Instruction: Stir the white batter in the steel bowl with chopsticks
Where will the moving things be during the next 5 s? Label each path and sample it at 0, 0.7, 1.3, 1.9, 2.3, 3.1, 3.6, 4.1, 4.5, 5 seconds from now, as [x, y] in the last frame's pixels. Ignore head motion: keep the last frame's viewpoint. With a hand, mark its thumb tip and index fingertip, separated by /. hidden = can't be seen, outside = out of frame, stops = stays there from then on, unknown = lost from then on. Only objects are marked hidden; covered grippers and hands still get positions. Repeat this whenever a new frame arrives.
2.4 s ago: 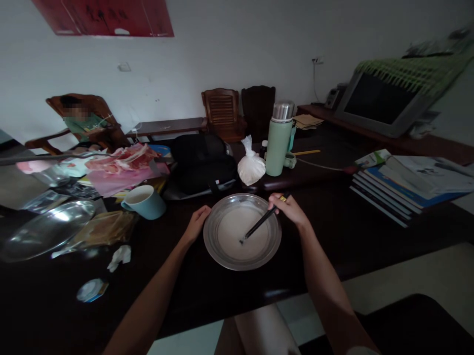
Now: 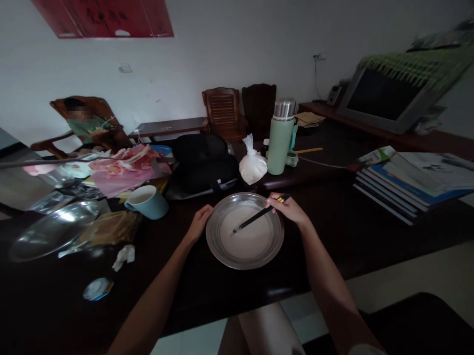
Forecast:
black chopsticks with gold bands: [259, 214] [260, 219] [268, 211] [259, 216] [258, 215] [260, 213] [269, 209] [269, 216] [265, 219] [260, 215]
right hand: [268, 199]/[269, 209] [269, 199]/[270, 209] [274, 191]/[275, 204] [269, 199]/[270, 209] [269, 198]/[270, 208] [269, 197]/[270, 207] [275, 191]/[275, 203] [273, 194]/[274, 207] [272, 195]/[272, 208] [269, 197]/[270, 207]

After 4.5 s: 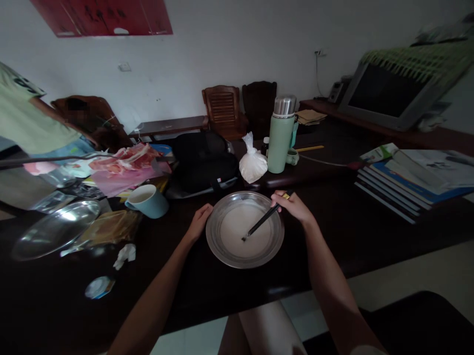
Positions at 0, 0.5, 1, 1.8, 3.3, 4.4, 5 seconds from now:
black chopsticks with gold bands: [265, 217] [260, 213] [267, 207] [268, 209] [271, 212] [270, 206] [261, 207]

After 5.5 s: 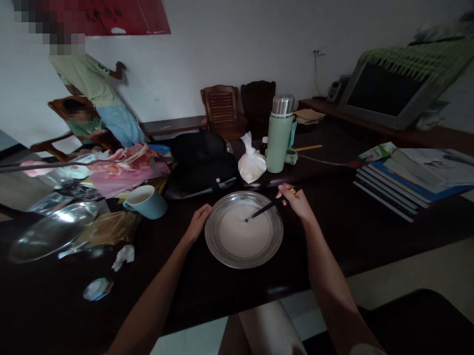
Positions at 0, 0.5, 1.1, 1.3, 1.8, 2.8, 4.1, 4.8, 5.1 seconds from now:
black chopsticks with gold bands: [270, 205] [268, 211] [265, 205] [264, 212] [261, 207] [266, 212] [264, 205] [260, 209] [262, 212]

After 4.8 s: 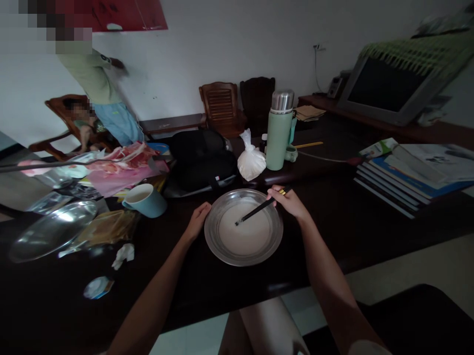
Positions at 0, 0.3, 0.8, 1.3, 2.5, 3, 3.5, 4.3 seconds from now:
black chopsticks with gold bands: [260, 207] [262, 210] [265, 202] [269, 205] [260, 209] [266, 202] stops

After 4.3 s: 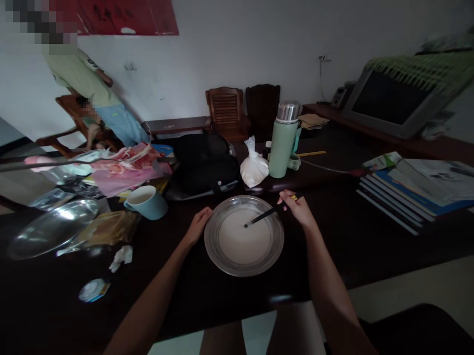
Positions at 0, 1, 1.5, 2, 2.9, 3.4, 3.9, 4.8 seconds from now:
black chopsticks with gold bands: [270, 212] [266, 221] [261, 223] [263, 213] [267, 212] [271, 211] [278, 210] [271, 208]
right hand: [277, 192]/[277, 206] [275, 196]/[275, 210] [271, 199]/[272, 211] [273, 197]/[272, 209] [275, 196]/[274, 207] [280, 193]/[279, 205] [287, 189]/[285, 203] [280, 196]/[279, 206]

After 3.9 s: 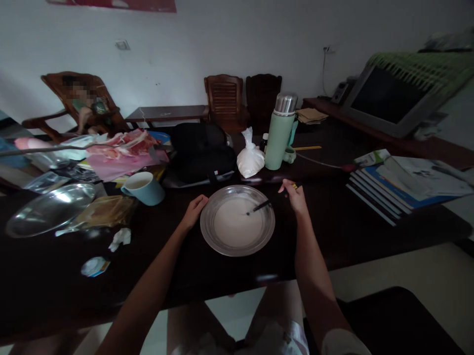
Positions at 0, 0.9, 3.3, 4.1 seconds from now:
left hand: [211, 198]/[206, 207] [211, 198]/[206, 207] [142, 221]/[139, 220] [214, 196]/[214, 198]
right hand: [280, 180]/[277, 194] [273, 186]/[271, 196] stops

